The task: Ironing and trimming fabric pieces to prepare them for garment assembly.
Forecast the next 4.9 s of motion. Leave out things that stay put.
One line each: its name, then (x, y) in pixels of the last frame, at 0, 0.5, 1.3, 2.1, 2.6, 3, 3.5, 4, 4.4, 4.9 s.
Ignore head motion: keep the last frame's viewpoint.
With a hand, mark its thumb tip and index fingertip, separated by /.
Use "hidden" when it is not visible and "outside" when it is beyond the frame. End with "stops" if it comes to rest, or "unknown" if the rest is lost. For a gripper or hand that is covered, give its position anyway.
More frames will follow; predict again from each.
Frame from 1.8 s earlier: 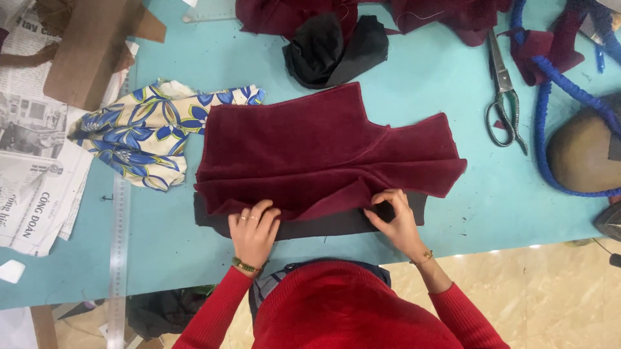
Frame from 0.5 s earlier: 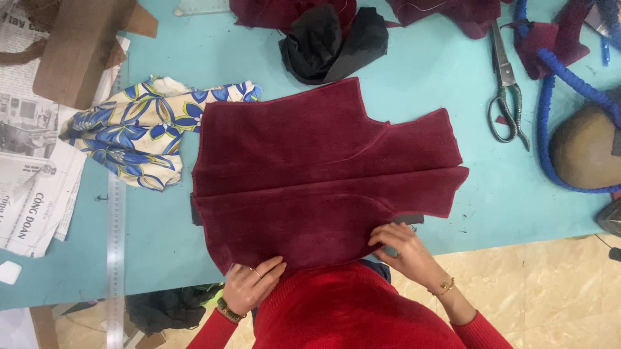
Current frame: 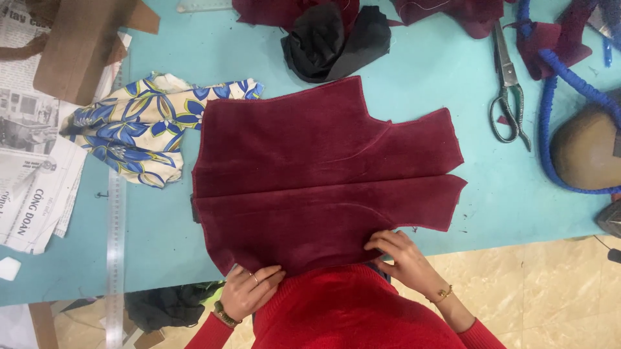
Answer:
maroon garment panel with black facing: (325, 179) (323, 174) (319, 167) (323, 174) (338, 208) (333, 191) (343, 196) stops
brown tailor's pressing ham: (592, 147) (592, 147) (592, 147) (592, 147) (592, 147) (592, 147) (592, 147) (596, 141) outside outside
left hand: (277, 279)/(282, 273) (278, 255)/(279, 248) (291, 224)/(294, 201) (234, 212)/(246, 203) (254, 150)/(229, 153) (254, 131)/(242, 117) (385, 216)/(378, 181) (342, 185)/(333, 162) (271, 143)/(261, 119) (265, 146)/(250, 119)
right hand: (375, 259)/(366, 249) (386, 227)/(381, 223) (399, 157)/(402, 140) (450, 205)/(435, 193) (440, 164)/(440, 162) (547, 167)/(561, 163) outside/(608, 169) (582, 165)/(571, 169) (551, 183)/(557, 178) (580, 156)/(567, 160)

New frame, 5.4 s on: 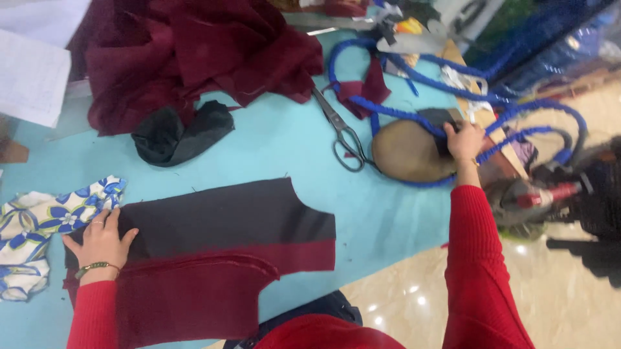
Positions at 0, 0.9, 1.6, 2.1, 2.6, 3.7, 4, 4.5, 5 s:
maroon garment panel with black facing: (202, 255) (216, 247) (184, 259) (141, 279) (123, 286) outside outside outside (222, 236)
brown tailor's pressing ham: (417, 150) (422, 149) (421, 155) (421, 152) (417, 149) (193, 241) stops
small black fabric scrap: (441, 128) (382, 72) stops
left hand: (135, 229)/(116, 209) (101, 234)/(68, 236) (75, 248)/(72, 244) (46, 268)/(36, 295) (9, 281)/(18, 286) outside outside outside (81, 240)/(90, 238)
right hand: (445, 122)/(457, 120) (361, 136)/(378, 144) (424, 185)/(440, 188) (423, 154)/(415, 154) (414, 150)/(392, 162) (116, 310)/(74, 287) outside/(149, 345) outside/(234, 344) (297, 178)/(302, 176)

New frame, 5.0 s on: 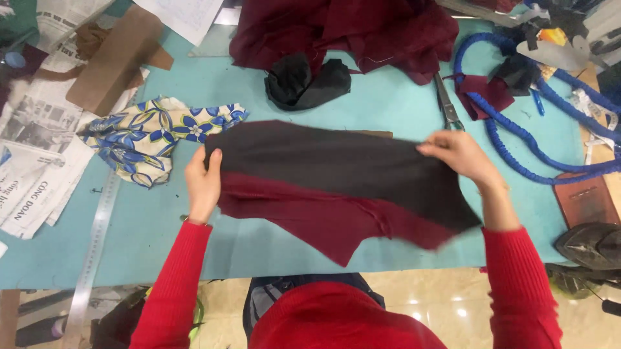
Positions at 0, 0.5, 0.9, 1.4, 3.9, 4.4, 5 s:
maroon garment panel with black facing: (335, 186) (312, 181) (311, 183) (304, 189) stops
steam iron with red handle: (592, 247) (592, 247) (592, 247) (592, 247) hidden (458, 202) (344, 173)
left hand: (215, 151)/(218, 151) (212, 151)/(208, 149) (214, 167)/(196, 153) (289, 187)/(279, 160) (355, 211)/(340, 192) (345, 226)/(337, 203) (342, 232)/(338, 206)
right hand: (418, 154)/(422, 153) (384, 140)/(390, 123) (343, 222)/(345, 190) (361, 204)/(365, 181) unknown

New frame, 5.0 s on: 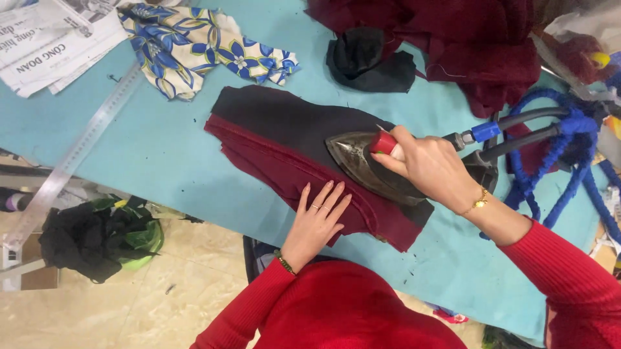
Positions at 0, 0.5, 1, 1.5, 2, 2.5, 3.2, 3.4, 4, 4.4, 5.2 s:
steam iron with red handle: (388, 165) (422, 190) (451, 217) (419, 182) (414, 180) (440, 210) (417, 184) (449, 222) (559, 315) (598, 320) hidden
left hand: (342, 224)/(352, 197) (343, 220)/(350, 196) (341, 201)/(336, 175) (295, 165)/(287, 139) (290, 162)/(284, 139) (290, 162)/(284, 138) (291, 162)/(284, 139) (290, 163)/(284, 140) (396, 215)/(409, 182) (398, 217)/(407, 185) (229, 130)/(208, 118)
right hand: (381, 160)/(399, 146) (406, 194)/(422, 183) (436, 222)/(460, 213) (396, 189)/(415, 178) (393, 190)/(414, 180) (427, 223)/(448, 206) (392, 197)/(408, 174) (426, 239)/(442, 215) (569, 328)/(572, 304) (599, 331)/(615, 324) (441, 169)/(442, 157)

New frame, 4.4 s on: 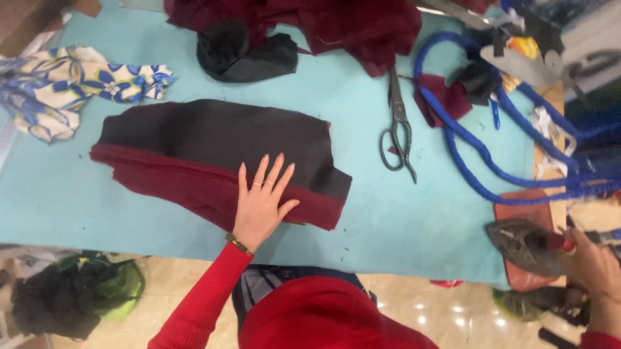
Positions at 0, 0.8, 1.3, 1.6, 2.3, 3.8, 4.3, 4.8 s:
maroon garment panel with black facing: (225, 165) (225, 165) (232, 167) (227, 161) (287, 175) (248, 215) stops
blue floral press cloth: (68, 87) (68, 87) (68, 87) (68, 87) (68, 87) (104, 86) (70, 67) (198, 125)
steam iron with red handle: (543, 247) hidden hidden hidden (472, 250) stops
left hand: (299, 199)/(293, 165) (111, 159)/(85, 153) (109, 139)/(112, 146) (94, 142)/(91, 150) (188, 153)/(181, 155) (30, 101)/(12, 106) (26, 80)/(23, 64) (135, 131)/(134, 120)
right hand: (553, 258)/(568, 246) (340, 140)/(339, 128) (331, 140)/(334, 157) (349, 146)/(352, 152) (395, 168)/(399, 173) unknown

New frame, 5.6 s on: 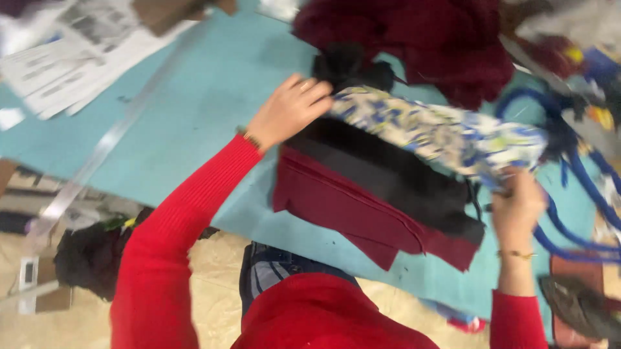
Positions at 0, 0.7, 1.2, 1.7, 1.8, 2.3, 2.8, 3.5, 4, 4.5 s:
blue floral press cloth: (437, 134) (383, 183) (383, 177) stops
steam iron with red handle: (584, 312) (584, 312) (584, 312) (584, 312) (584, 312) (457, 200) (381, 148) (384, 161) (375, 180) (368, 152)
left hand: (324, 95)/(320, 105) (296, 163)/(298, 160) (379, 215)/(374, 181) (357, 207)/(352, 193) (354, 207)/(350, 193) (346, 205)/(341, 192) (324, 182)/(312, 167) (307, 178)/(295, 168) (334, 205)/(322, 193) (334, 207)/(324, 192)
right hand: (505, 192)/(502, 176) (462, 271)/(460, 268) unknown

